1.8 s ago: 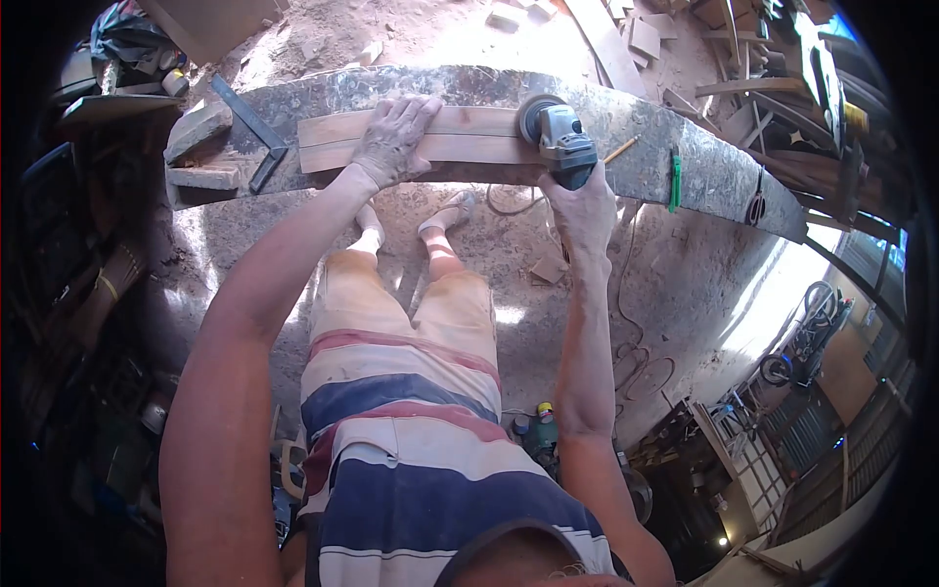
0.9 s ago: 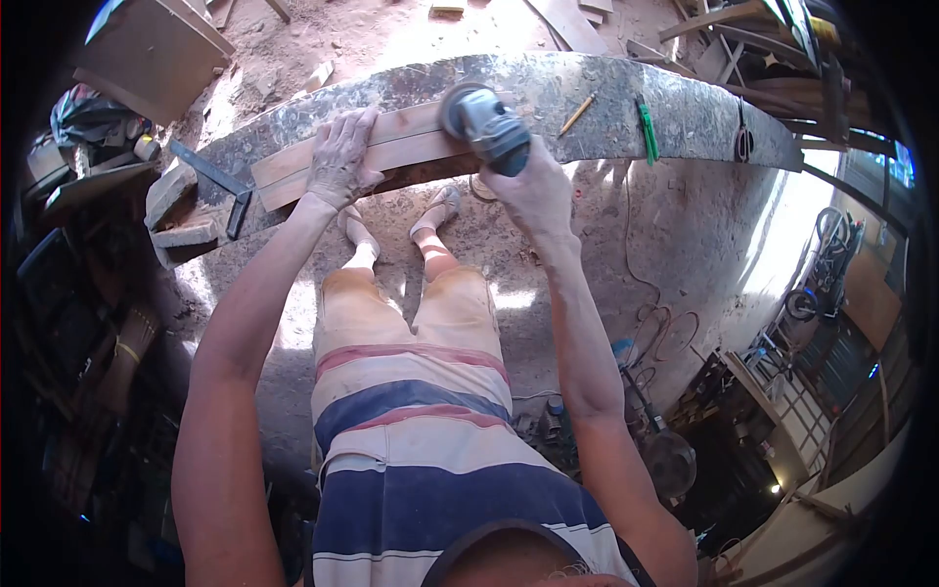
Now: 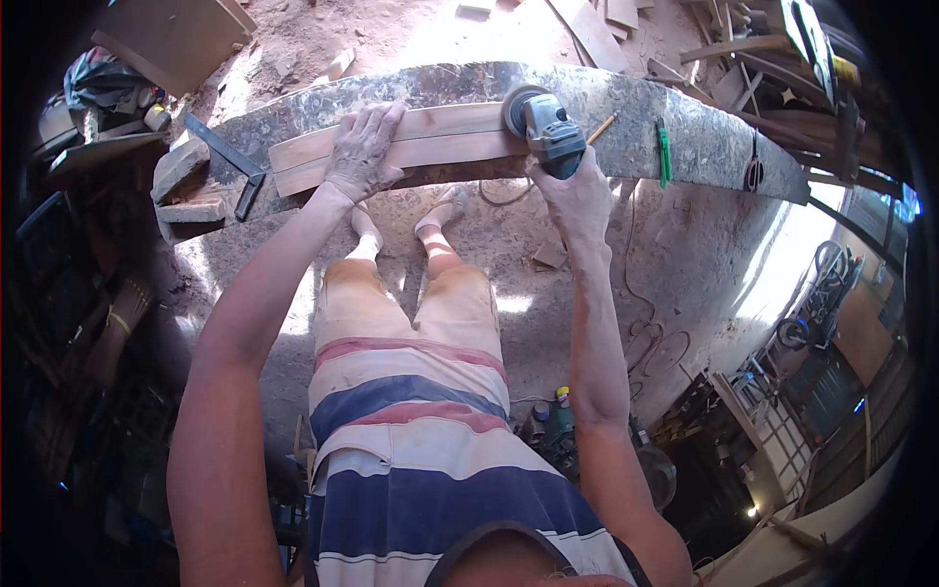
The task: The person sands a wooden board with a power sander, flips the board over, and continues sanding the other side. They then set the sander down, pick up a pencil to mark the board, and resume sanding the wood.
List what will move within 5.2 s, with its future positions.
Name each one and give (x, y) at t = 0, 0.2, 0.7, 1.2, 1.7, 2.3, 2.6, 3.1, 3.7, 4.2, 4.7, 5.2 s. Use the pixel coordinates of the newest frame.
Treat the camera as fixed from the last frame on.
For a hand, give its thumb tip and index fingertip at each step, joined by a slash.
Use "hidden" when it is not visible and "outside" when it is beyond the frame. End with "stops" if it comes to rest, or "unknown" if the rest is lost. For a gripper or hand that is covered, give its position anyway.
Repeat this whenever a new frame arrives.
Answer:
grey and teal angle grinder sander: (547, 131) (570, 135) (523, 137) (549, 134) (549, 144) (529, 145) (559, 148) (545, 135) (551, 128) (605, 221) (560, 283) (556, 234)
left hand: (394, 167)/(403, 105) (398, 166)/(405, 104) (397, 163)/(405, 103) (408, 162)/(407, 105) (404, 165)/(407, 104) (398, 166)/(405, 105) (401, 166)/(405, 105) (399, 168)/(402, 106) (396, 165)/(401, 105) (401, 169)/(405, 104) (496, 167)/(520, 124) (421, 169)/(408, 98)
right hand: (533, 167)/(569, 160) (552, 170)/(591, 165) (512, 179)/(554, 165) (536, 172)/(575, 165) (538, 179)/(574, 170) (521, 184)/(553, 170) (549, 184)/(582, 175) (535, 171)/(569, 162) (542, 166)/(574, 156) (578, 242)/(603, 246) (534, 303)/(556, 302) (535, 260)/(561, 256)

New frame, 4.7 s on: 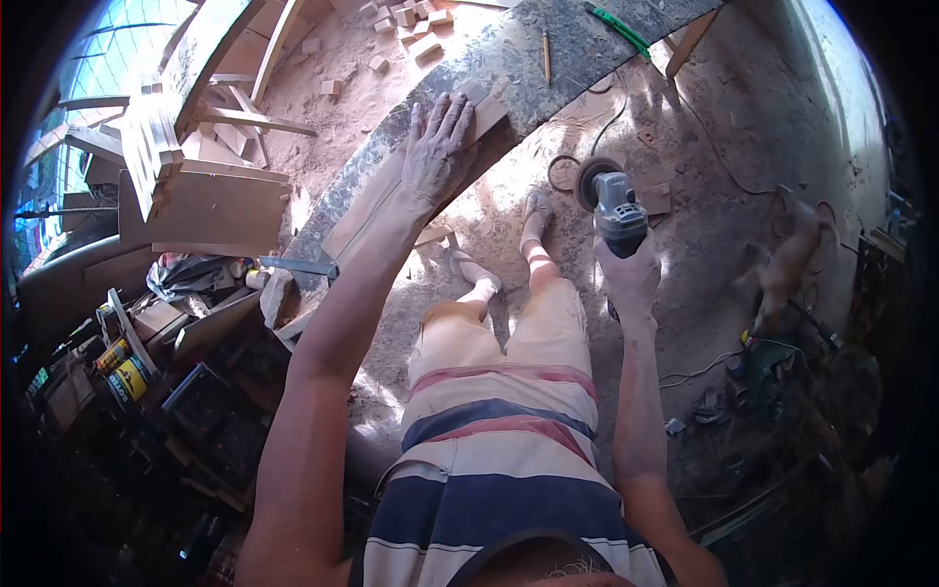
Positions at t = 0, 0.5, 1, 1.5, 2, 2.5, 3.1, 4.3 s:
grey and teal angle grinder sander: (615, 207) (569, 163) (473, 138) (500, 93) (500, 98) (529, 112) (509, 89) (509, 103)
left hand: (482, 149)/(468, 103) (436, 192)/(381, 150) (430, 185)/(385, 155) (424, 199)/(386, 157) stops
right hand: (599, 241)/(627, 229) (565, 199)/(593, 180) (495, 170)/(507, 135) (517, 127)/(533, 95) (516, 130)/(534, 101) (540, 145)/(557, 115) (521, 123)/(544, 97) (519, 138)/(539, 109)

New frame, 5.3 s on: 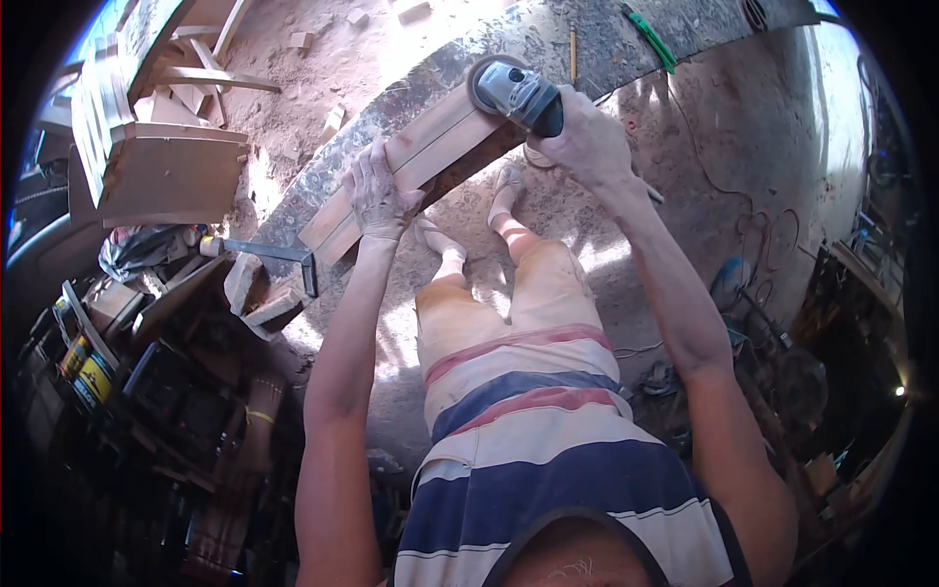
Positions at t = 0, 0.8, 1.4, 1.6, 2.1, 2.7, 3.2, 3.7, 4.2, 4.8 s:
grey and teal angle grinder sander: (516, 95) (504, 96) (537, 73) (528, 91) (531, 96) (539, 114) (521, 146) (483, 172) (543, 133) (514, 124)
left hand: (431, 175)/(382, 138) (430, 176)/(382, 138) (424, 179)/(382, 138) (430, 179)/(382, 140) (418, 184)/(381, 141) stops
right hand: (531, 137)/(560, 105) (516, 140)/(542, 108) (543, 112)/(575, 87) (540, 131)/(565, 106) (538, 139)/(563, 111) (543, 153)/(568, 127) (531, 186)/(547, 149) (507, 207)/(513, 159) (552, 170)/(574, 143) (523, 163)/(544, 131)

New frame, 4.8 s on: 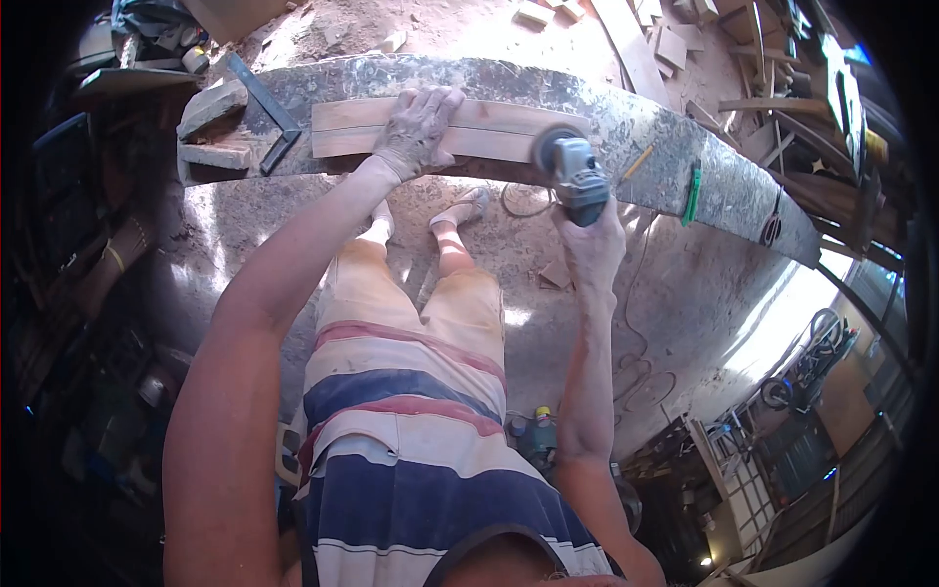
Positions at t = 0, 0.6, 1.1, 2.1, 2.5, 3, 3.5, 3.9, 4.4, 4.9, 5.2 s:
grey and teal angle grinder sander: (574, 175) (600, 167) (592, 149) (521, 236) (470, 225) (442, 221) (409, 155) (508, 159) (506, 150) (502, 146) (559, 148)
left hand: (445, 152)/(461, 94) (445, 154)/(461, 93) (442, 151)/(462, 92) (343, 160)/(342, 89) (328, 159)/(313, 122) (345, 170)/(326, 92) (347, 158)/(357, 96) (349, 157)/(359, 93) (348, 158)/(359, 94) (445, 158)/(455, 91) (442, 152)/(455, 92)
right hand: (558, 207)/(588, 197) (580, 200)/(611, 197) (577, 180)/(608, 177) (489, 266)/(521, 265) (443, 258)/(475, 255) (414, 258)/(455, 255) (398, 198)/(437, 183) (486, 197)/(528, 194) (484, 192)/(530, 188) (488, 191)/(530, 177) (537, 184)/(579, 181)

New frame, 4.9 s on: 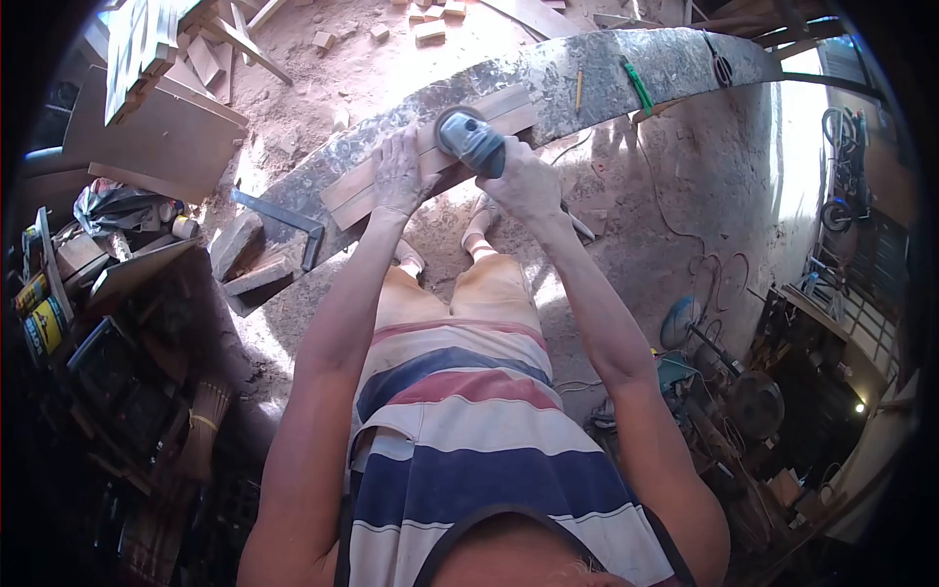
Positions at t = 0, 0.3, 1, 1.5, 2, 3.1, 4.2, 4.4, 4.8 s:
grey and teal angle grinder sander: (471, 141) (511, 117) (539, 95) (533, 109) (535, 106) (578, 99) (700, 169) (710, 205) (689, 237)
yellow pencil: (578, 91) (578, 91) (578, 91) (578, 91) (578, 91) (578, 91) (578, 91) (608, 97) (612, 63)
left hand: (438, 176)/(413, 124) (433, 174)/(414, 125) (436, 174)/(413, 123) (430, 177)/(409, 127) (430, 180)/(409, 126) (431, 181)/(411, 125) (606, 147)/(593, 115) (613, 112)/(600, 99) (621, 70)/(604, 73)
right hand: (482, 178)/(505, 150) (513, 151)/(541, 130) (545, 124)/(568, 108) (540, 142)/(560, 123) (540, 137)/(561, 121) (577, 131)/(602, 116) (687, 188)/(693, 187) (696, 212)/(696, 213) (675, 247)/(677, 248)

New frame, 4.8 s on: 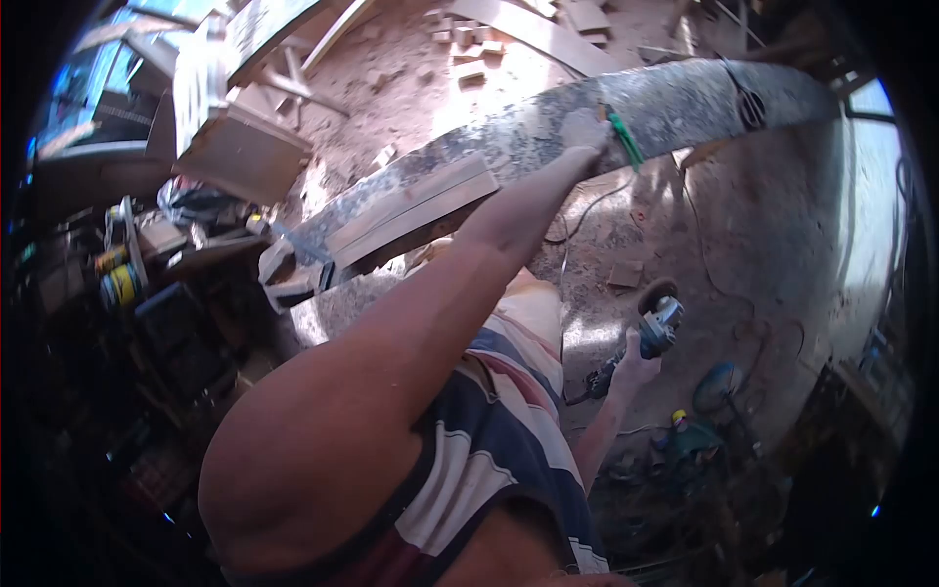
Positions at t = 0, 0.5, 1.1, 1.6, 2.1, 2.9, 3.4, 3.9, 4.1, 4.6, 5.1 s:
grey and teal angle grinder sander: (659, 320) (653, 246) (626, 260) (616, 283) (611, 262) (605, 255) (606, 250) (599, 254) (595, 261) (567, 255) (593, 260)
curved wooden board: (405, 194) (402, 203) (432, 196) (424, 198) (417, 194) (407, 180) (402, 182) (414, 190) (403, 195) (422, 186) (425, 177)
curved wooden board: (415, 214) (389, 236) (364, 256) (248, 294) (248, 294) (248, 294) (248, 294) (269, 279) (209, 311) (278, 297) (349, 278)
left hand: (609, 122)/(595, 126) (418, 237)/(379, 197) (426, 242)/(422, 210) (411, 223)/(414, 202) (411, 219)/(402, 198) (411, 195)/(398, 168) (422, 225)/(399, 170) (428, 227)/(410, 178) (417, 217)/(369, 177) (354, 245)/(349, 241) (357, 238)/(352, 239)
right hand: (634, 329)/(644, 329) (630, 269)/(647, 261) (600, 284)/(621, 275) (585, 302)/(609, 296) (584, 286)/(602, 282) (579, 277)/(603, 266) (581, 271)/(598, 268) (573, 278)/(596, 272) (568, 286)/(592, 278) (548, 283)/(566, 274) (576, 287)/(591, 276)

